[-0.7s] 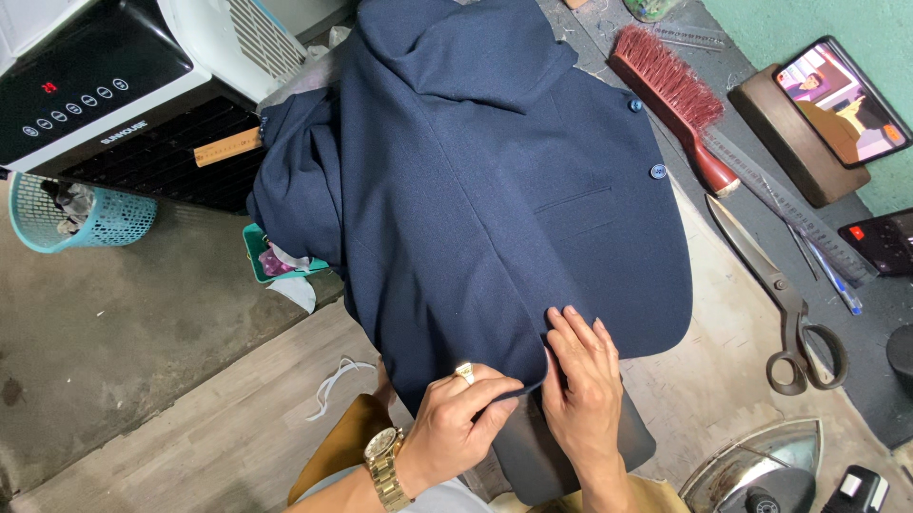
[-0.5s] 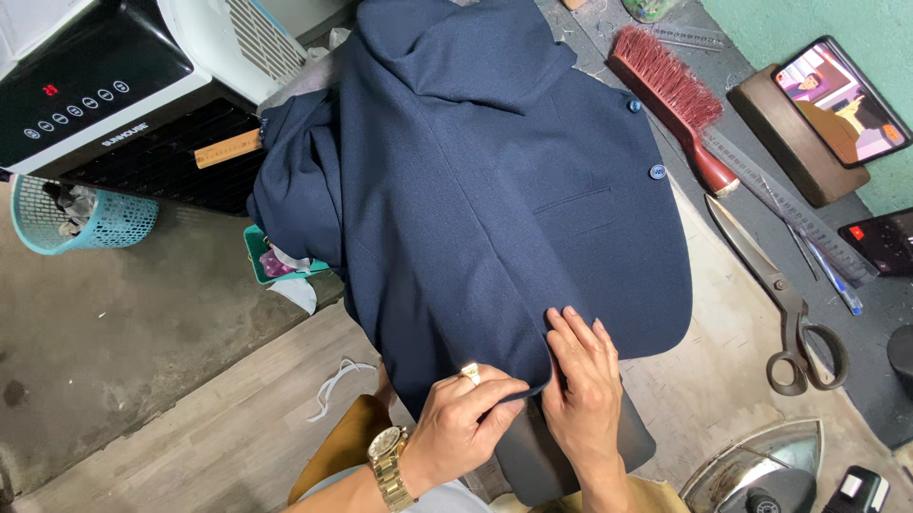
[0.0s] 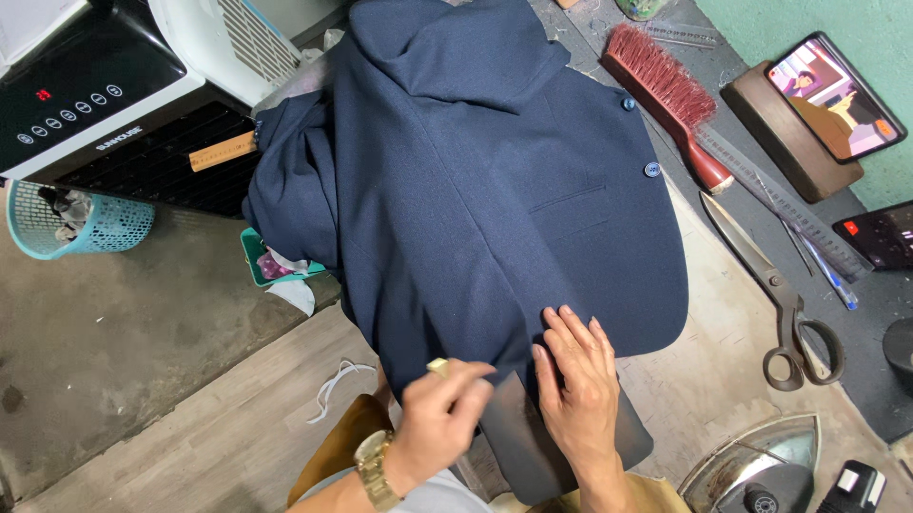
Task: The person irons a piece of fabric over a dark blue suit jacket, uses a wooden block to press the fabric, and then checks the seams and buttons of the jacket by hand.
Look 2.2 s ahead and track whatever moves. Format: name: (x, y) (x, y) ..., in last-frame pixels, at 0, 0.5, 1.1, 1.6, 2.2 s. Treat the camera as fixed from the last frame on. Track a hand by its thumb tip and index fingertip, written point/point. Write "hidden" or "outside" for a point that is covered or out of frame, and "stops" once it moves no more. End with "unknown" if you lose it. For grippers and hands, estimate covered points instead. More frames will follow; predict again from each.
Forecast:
dark blue suit jacket: (472, 198) (477, 195) (491, 186) (485, 191) (492, 178)
left hand: (485, 382)/(496, 371) (348, 183)/(355, 171) (406, 156)/(409, 154) (467, 427)/(492, 414) (463, 236)/(503, 194)
right hand: (538, 349)/(540, 334) (536, 351)/(539, 340) (524, 322)/(542, 311) (556, 368)/(559, 355) (573, 376)/(603, 375)

